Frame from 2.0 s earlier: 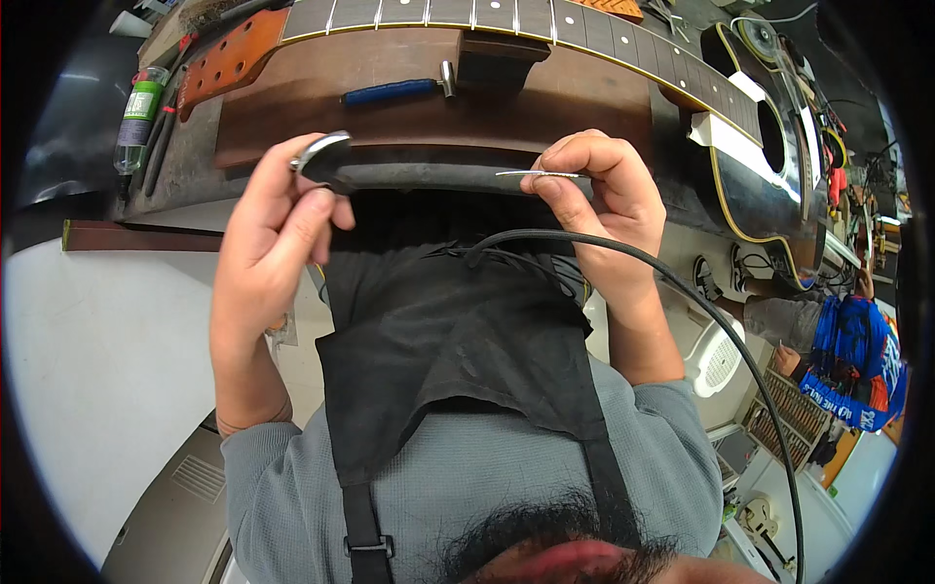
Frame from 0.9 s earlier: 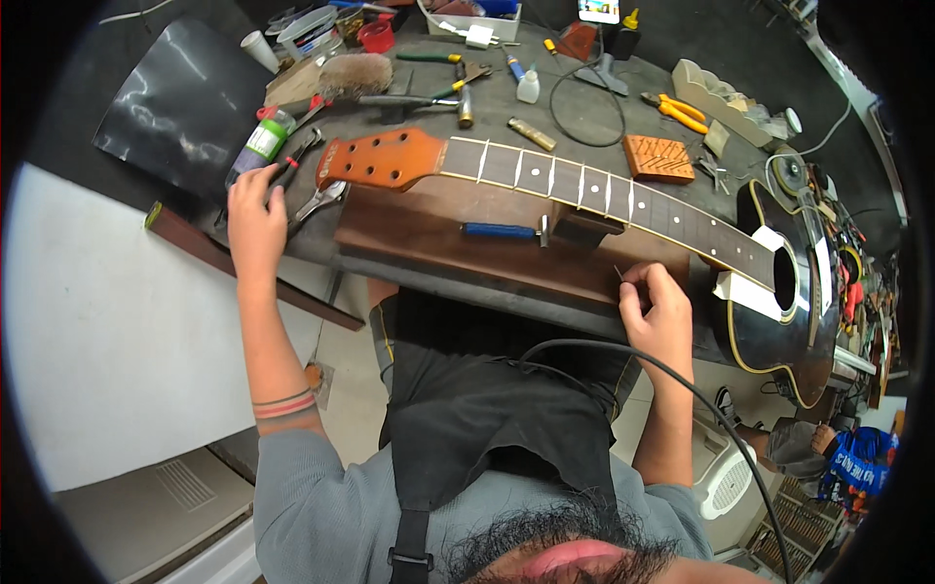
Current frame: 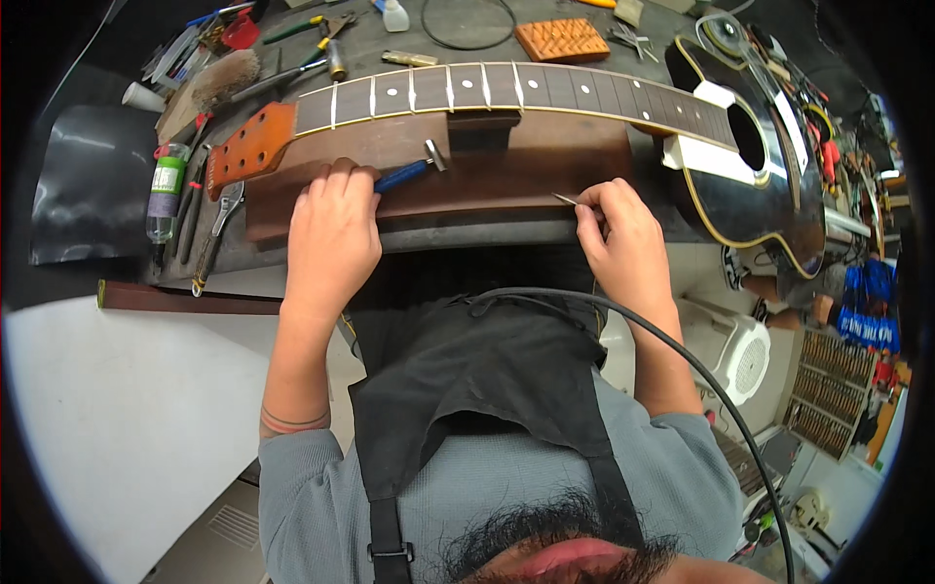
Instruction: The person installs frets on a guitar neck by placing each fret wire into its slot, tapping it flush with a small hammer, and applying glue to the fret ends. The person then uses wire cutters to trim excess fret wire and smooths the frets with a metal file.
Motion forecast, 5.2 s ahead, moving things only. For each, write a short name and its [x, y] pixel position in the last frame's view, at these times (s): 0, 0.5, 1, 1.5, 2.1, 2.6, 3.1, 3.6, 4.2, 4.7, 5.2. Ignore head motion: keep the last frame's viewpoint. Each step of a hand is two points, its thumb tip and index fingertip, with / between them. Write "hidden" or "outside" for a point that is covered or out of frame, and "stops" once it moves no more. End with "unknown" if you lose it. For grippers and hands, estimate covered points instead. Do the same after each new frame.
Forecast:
small blue-handled hammer: [403, 174] [430, 188] [510, 236] [558, 238] [555, 239] [556, 236] [510, 207] [511, 202] [460, 185] [446, 177] [441, 160]
silver fret wire: [571, 201] [584, 205] [574, 231] [592, 241] [588, 238] [590, 239] [566, 251] [547, 246] [539, 270] [529, 260] [528, 248]
left hand: [373, 196]/[367, 182] [422, 205]/[415, 217] [497, 250]/[487, 244] [546, 253]/[541, 240] [546, 258]/[541, 243] [541, 245]/[535, 235] [538, 253]/[533, 227] [530, 240]/[528, 233] [536, 240]/[492, 233] [534, 252]/[474, 227] [524, 241]/[475, 213]
right hand: [584, 210]/[593, 208] [591, 221]/[602, 224] [587, 245]/[593, 241] [598, 252]/[606, 252] [599, 254]/[605, 252] [598, 252]/[606, 251] [574, 269]/[589, 253] [564, 272]/[582, 253] [530, 289]/[543, 278] [520, 305]/[534, 214] [515, 294]/[530, 202]

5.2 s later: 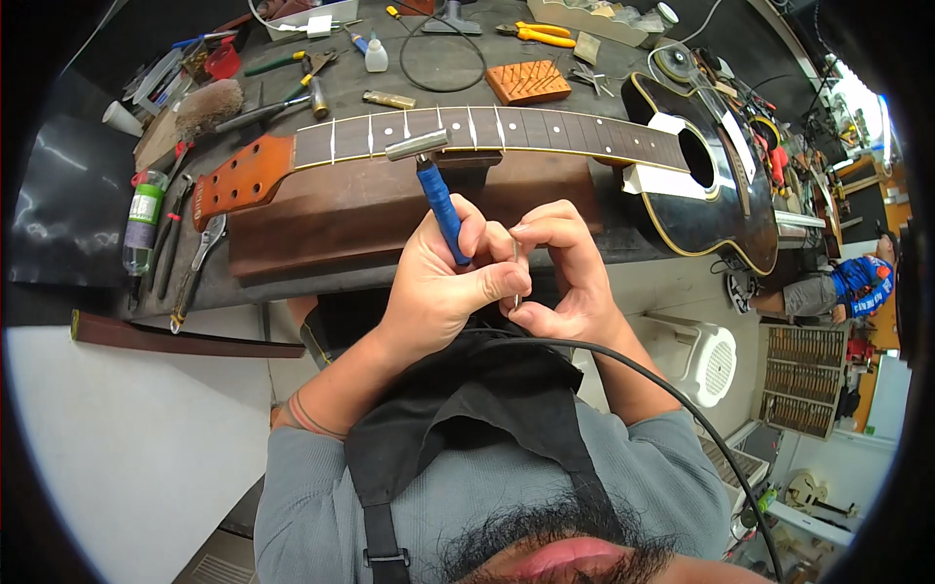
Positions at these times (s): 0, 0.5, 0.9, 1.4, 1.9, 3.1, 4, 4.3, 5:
small blue-handled hammer: [437, 196] [450, 242] [444, 259] [445, 262] [447, 273] [446, 272] [441, 266] [437, 265] [459, 232]
silver fret wire: [517, 273] [549, 131] [548, 141] [557, 142] [557, 140] [558, 139] [558, 144] [553, 149] [570, 127]
left hand: [515, 266]/[468, 243] [438, 258]/[408, 245] [426, 271]/[405, 256] [431, 276]/[406, 257] [428, 284]/[399, 266] [429, 283]/[399, 265] [430, 279]/[398, 265] [430, 277]/[397, 268] [450, 243]/[416, 236]
right hand: [506, 316]/[518, 232] [557, 165]/[549, 105] [555, 175]/[544, 113] [558, 179]/[554, 116] [558, 180]/[549, 114] [563, 179]/[547, 113] [566, 180]/[547, 114] [559, 184]/[545, 122] [573, 160]/[562, 104]

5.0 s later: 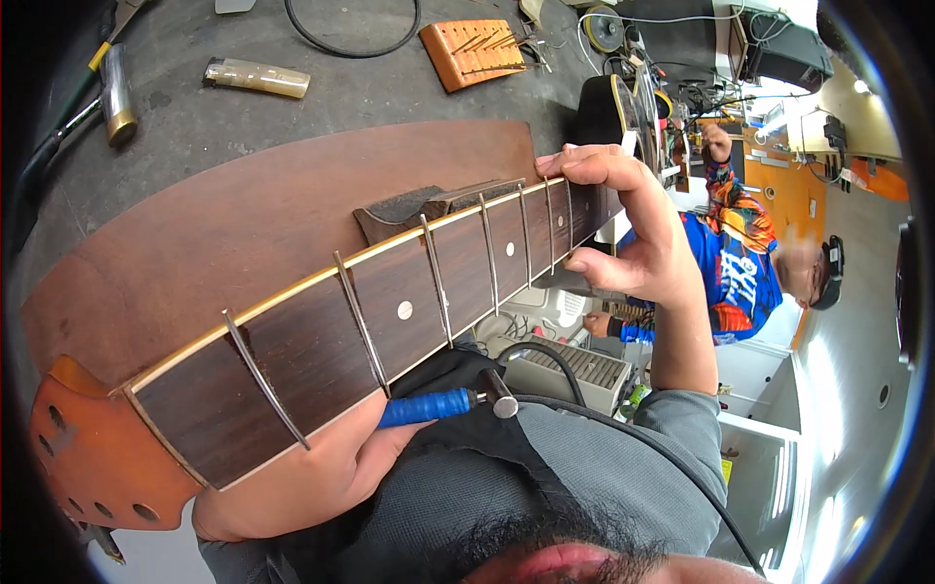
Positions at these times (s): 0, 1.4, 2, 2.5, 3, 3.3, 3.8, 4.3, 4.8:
small blue-handled hammer: [432, 406] [416, 449] [415, 455] [415, 452] [380, 445] [330, 444] [469, 422] [517, 319] [514, 333]
silver fret wire: [570, 215] [560, 265] [561, 267] [559, 267] [545, 265] [529, 265] stops
left hand: [427, 426]/[370, 425] [416, 469]/[362, 464] [421, 476]/[362, 469] [421, 471]/[361, 466] [396, 462]/[349, 465] [364, 464]/[322, 441] [437, 454]/[475, 420] [478, 356]/[525, 324] [476, 369]/[526, 344]
right hand: [562, 264]/[566, 173] [553, 313]/[563, 214] [551, 317]/[562, 216] [548, 316]/[562, 216] [538, 315]/[543, 218] [531, 304]/[542, 223] [525, 298]/[554, 220] [532, 294]/[565, 226] [530, 293]/[564, 227]

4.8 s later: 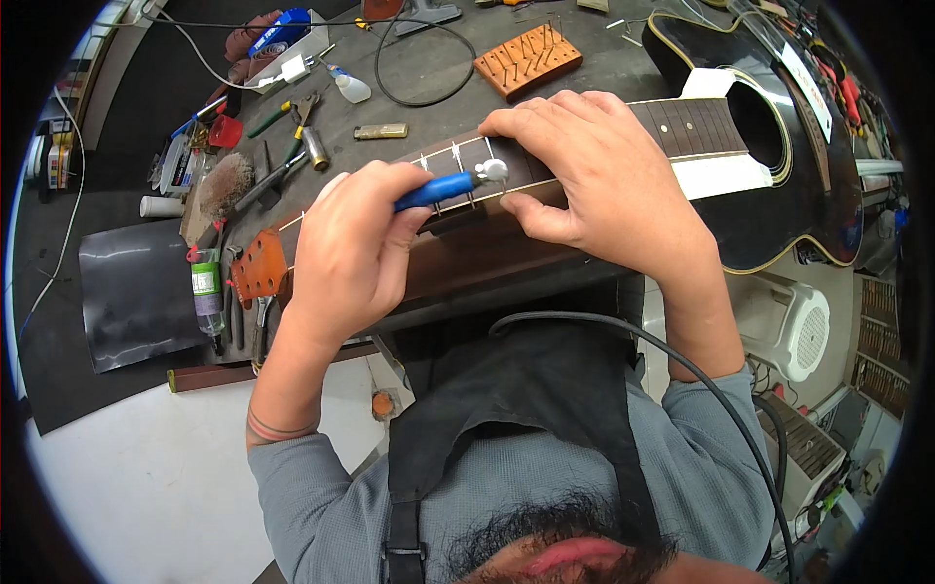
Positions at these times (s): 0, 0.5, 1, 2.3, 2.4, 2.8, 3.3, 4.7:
small blue-handled hammer: [438, 190] [455, 195] [441, 179] [441, 163] [442, 165] [451, 181] [448, 187] [440, 163]
left hand: [421, 212]/[417, 184] [422, 217]/[432, 187] [421, 208]/[421, 178] [409, 183]/[404, 156] [412, 187]/[407, 160] [418, 211]/[418, 173] [419, 220]/[423, 181] [411, 187]/[408, 160]

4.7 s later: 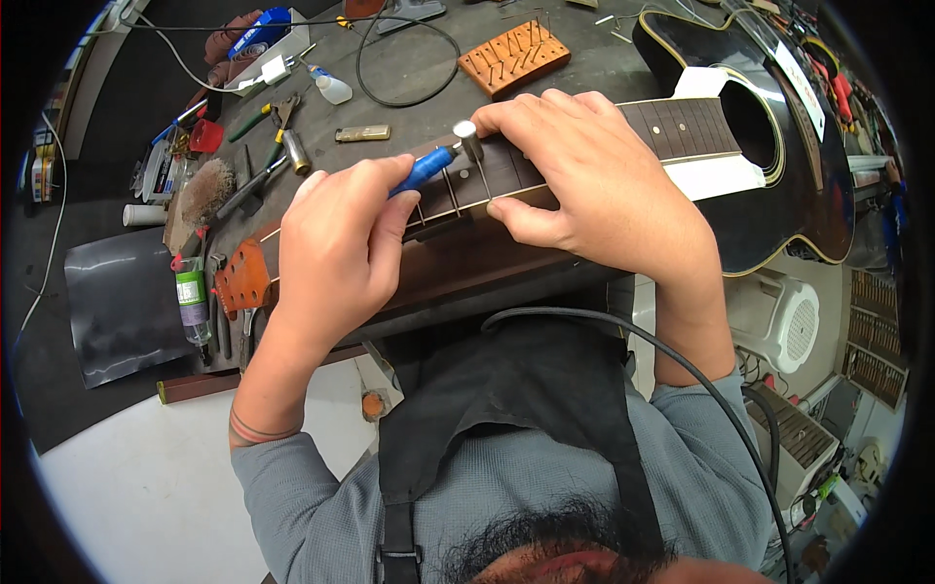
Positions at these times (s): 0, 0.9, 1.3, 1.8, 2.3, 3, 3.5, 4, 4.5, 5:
small blue-handled hammer: [424, 169] [420, 197] [430, 214] [425, 215] [418, 211] [410, 207] [414, 203] [413, 178] [398, 172] [385, 170]
left hand: [394, 196]/[390, 167] [391, 219]/[398, 190] [395, 231]/[404, 204] [393, 238]/[400, 193] [386, 227]/[394, 190] [387, 231]/[386, 201] [387, 226]/[380, 192] [373, 203]/[366, 162] [367, 199]/[356, 164] [363, 200]/[359, 165]
right hand: [510, 199]/[496, 135] [508, 151]/[488, 125] [482, 172]/[484, 150] [497, 162]/[499, 156] [515, 165]/[495, 137] [514, 199]/[489, 137] [510, 204]/[488, 135] [506, 205]/[488, 138] [505, 198]/[495, 135] [504, 200]/[498, 136]

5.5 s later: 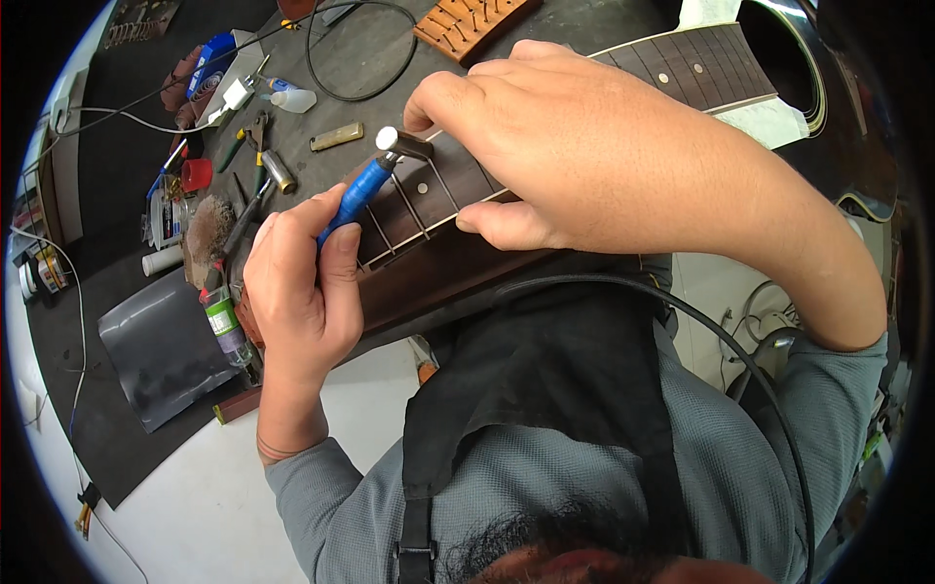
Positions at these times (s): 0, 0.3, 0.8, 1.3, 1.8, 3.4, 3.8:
small blue-handled hammer: [359, 191] [277, 221] [364, 186] [366, 186] [305, 242] [183, 175] [200, 228]
left hand: [349, 224]/[338, 197] [315, 233]/[305, 198] [334, 221]/[323, 190] [356, 223]/[345, 195] [331, 251]/[312, 218] [159, 194]/[194, 142] [216, 254]/[200, 202]
right hand: [478, 190]/[462, 115] [479, 182]/[457, 99] [476, 181]/[454, 99] [474, 181]/[449, 100] [486, 190]/[449, 130] unknown

